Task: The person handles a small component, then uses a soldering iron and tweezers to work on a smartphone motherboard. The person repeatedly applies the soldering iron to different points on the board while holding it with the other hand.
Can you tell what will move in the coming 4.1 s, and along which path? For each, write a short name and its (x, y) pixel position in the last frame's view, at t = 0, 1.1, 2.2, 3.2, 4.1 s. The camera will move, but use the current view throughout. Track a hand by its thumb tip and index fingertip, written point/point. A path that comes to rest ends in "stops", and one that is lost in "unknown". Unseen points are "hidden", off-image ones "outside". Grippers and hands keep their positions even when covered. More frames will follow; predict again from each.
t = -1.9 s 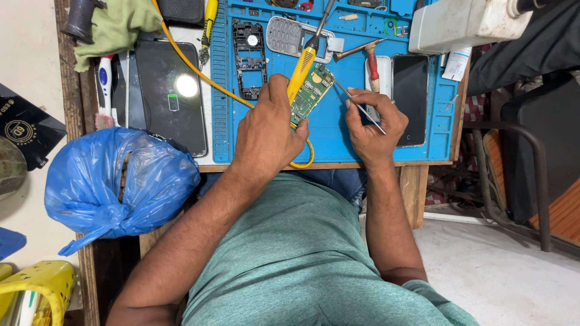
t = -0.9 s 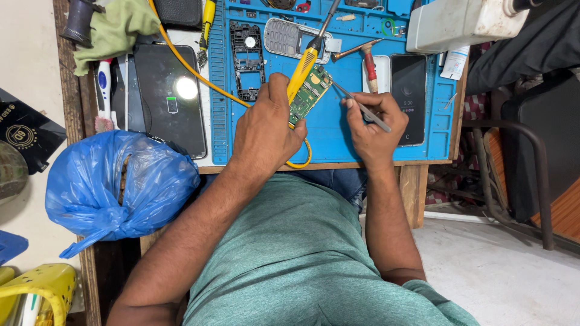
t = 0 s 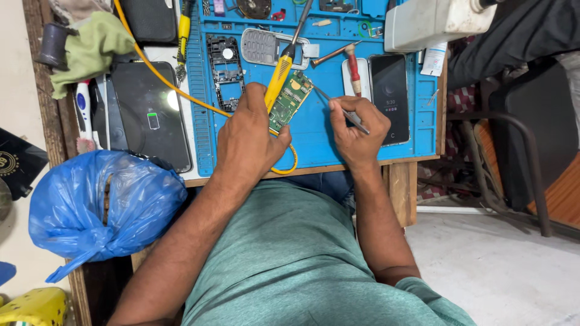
yellow soldering iron: (283, 71) (320, 76) (388, 96) (386, 92) (365, 103)
metal tweezers: (341, 110) (335, 88) stops
green phone circuit board: (288, 101) (293, 86) (300, 83) (285, 94) (288, 75)
left hand: (287, 128)/(262, 94) (321, 138)/(303, 109) (311, 103)/(292, 58) (282, 95)/(274, 75) (290, 109)/(281, 71)
right hand: (334, 100)/(339, 103) (320, 134)/(327, 118) (394, 122)/(397, 107) (370, 127)/(394, 102) (373, 132)/(374, 111)

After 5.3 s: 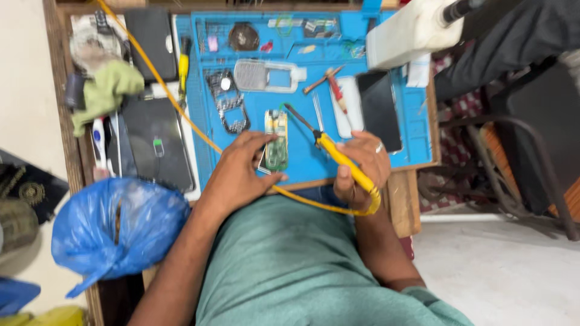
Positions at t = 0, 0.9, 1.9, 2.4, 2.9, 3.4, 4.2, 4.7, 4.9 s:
yellow soldering iron: (328, 145) (320, 152) (310, 143) (309, 141) (308, 144) (304, 147) (303, 152) stops
left hand: (285, 179)/(278, 133) (277, 166)/(275, 141) (271, 161)/(273, 144) (279, 169)/(264, 141) (284, 179)/(260, 145) (278, 175)/(261, 143) (277, 172)/(267, 152) stops
right hand: (342, 160)/(342, 144) (332, 169)/(330, 154) (321, 160)/(318, 145) (322, 159)/(318, 144) (321, 161)/(321, 147) (318, 164)/(312, 149) (313, 172)/(306, 156) (310, 176)/(304, 159) (308, 174)/(306, 158)

